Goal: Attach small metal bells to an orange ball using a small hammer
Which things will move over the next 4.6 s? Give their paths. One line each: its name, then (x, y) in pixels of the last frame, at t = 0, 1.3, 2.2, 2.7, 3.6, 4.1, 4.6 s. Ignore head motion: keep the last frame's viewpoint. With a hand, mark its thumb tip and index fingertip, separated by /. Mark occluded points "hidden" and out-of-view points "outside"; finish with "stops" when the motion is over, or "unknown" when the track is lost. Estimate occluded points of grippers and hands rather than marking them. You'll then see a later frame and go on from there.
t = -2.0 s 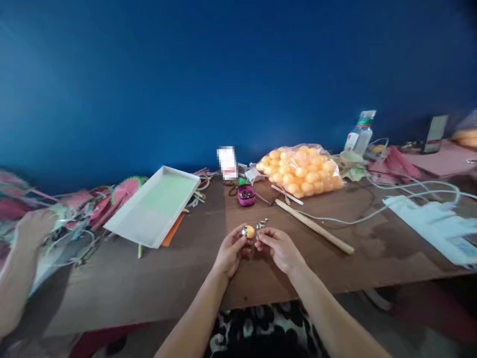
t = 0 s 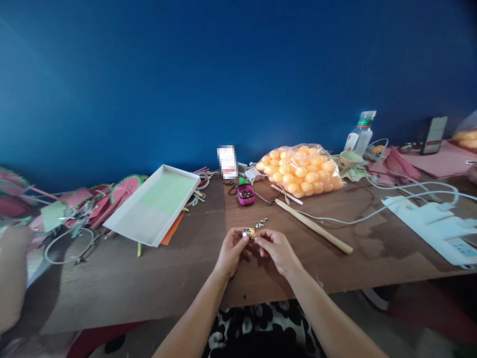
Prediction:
small wooden-handled hammer: (309, 223) (309, 223) (309, 223) (309, 223) (292, 239) (290, 244) (289, 242)
right hand: (255, 237)/(255, 239) (254, 240)/(255, 242) (253, 238)/(257, 240) (277, 218)/(277, 220) (291, 243)/(291, 237) (286, 242)/(283, 238) (286, 240)/(280, 236)

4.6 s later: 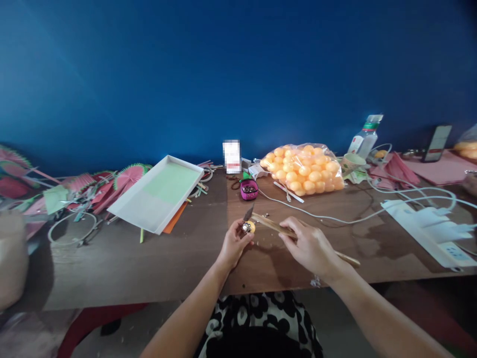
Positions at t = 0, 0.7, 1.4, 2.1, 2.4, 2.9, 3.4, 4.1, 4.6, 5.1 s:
small wooden-handled hammer: (292, 235) (299, 217) (308, 218) stops
left hand: (254, 234)/(248, 222) (251, 230)/(245, 219) (244, 226)/(243, 216) (249, 230)/(247, 218) (249, 230)/(246, 217) (250, 231)/(248, 219) stops
right hand: (287, 235)/(282, 230) (291, 215)/(291, 210) (271, 215)/(268, 218) (256, 229)/(256, 230) (256, 227)/(256, 229) (255, 228)/(255, 230) stops

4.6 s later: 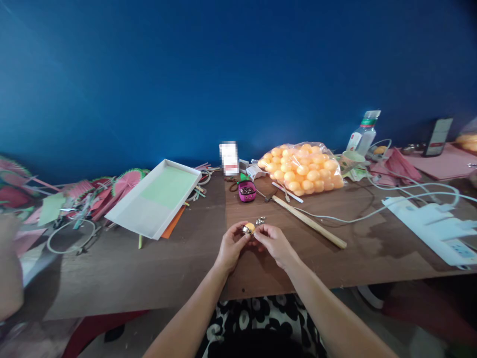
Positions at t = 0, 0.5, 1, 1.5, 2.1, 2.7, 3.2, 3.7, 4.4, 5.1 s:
small wooden-handled hammer: (306, 219) (306, 219) (306, 219) (306, 219) (306, 219) (306, 219) (304, 217) (296, 230) (294, 227) (301, 217)
right hand: (252, 232)/(254, 235) (253, 231)/(254, 236) (253, 232)/(255, 236) (253, 232)/(256, 235) (253, 232)/(256, 234) (252, 232)/(256, 235) (288, 207)/(286, 203) (279, 230)/(270, 225) (274, 229)/(260, 224) (284, 213)/(280, 204)

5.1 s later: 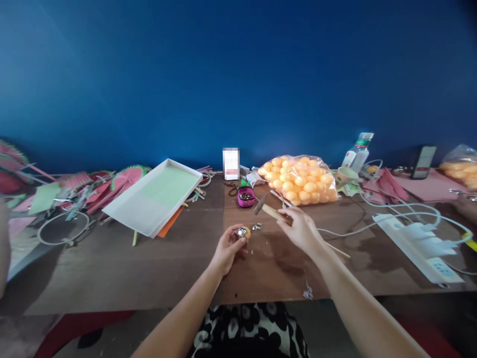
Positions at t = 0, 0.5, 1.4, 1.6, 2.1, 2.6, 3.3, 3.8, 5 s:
small wooden-handled hammer: (297, 226) (308, 233) (304, 230) stops
left hand: (246, 239)/(242, 227) (236, 231)/(237, 227) (236, 230)/(234, 224) (238, 232)/(237, 227) (241, 234)/(238, 228) (242, 234)/(239, 227) stops
right hand: (281, 221)/(277, 212) (280, 221)/(275, 217) (253, 229)/(251, 228) (248, 233)/(248, 233) (246, 235)/(246, 235) (246, 235)/(246, 236) (247, 235)/(248, 237) (246, 235)/(248, 238) (246, 234)/(252, 236)

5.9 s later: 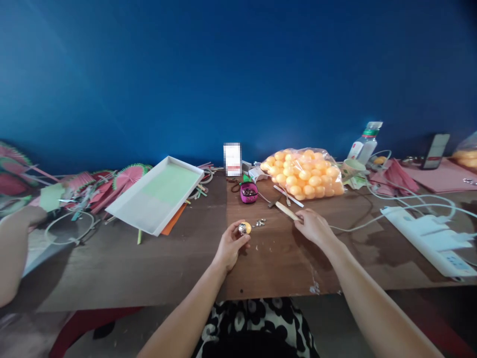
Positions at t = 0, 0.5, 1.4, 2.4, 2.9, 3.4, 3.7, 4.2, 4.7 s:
small wooden-handled hammer: (304, 225) (292, 238) (300, 219) (303, 220) stops
left hand: (250, 236)/(243, 223) (248, 233)/(247, 225) (240, 227)/(242, 223) (239, 227)/(240, 220) (239, 227)/(239, 218) (247, 234)/(243, 218) stops
right hand: (298, 221)/(296, 218) (285, 238)/(275, 231) (290, 215)/(286, 207) (258, 230)/(256, 233) (253, 230)/(253, 232) (253, 230)/(253, 230) (253, 233)/(252, 232) stops

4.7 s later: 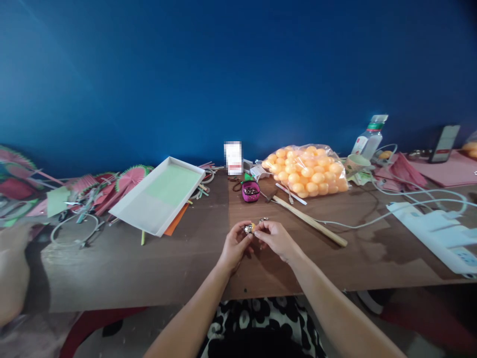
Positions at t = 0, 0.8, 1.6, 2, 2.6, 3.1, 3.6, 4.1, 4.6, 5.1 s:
small wooden-handled hammer: (306, 218) (306, 218) (306, 218) (306, 218) (305, 218) (307, 217) (291, 229) (292, 227) (293, 230) (297, 226)
right hand: (254, 233)/(255, 234) (254, 232)/(256, 235) (254, 232)/(256, 234) (255, 231)/(257, 233) (286, 211)/(286, 210) (293, 212)/(291, 206) (281, 230)/(276, 228) (281, 229)/(274, 225) (283, 232)/(275, 229) (286, 224)/(282, 216)

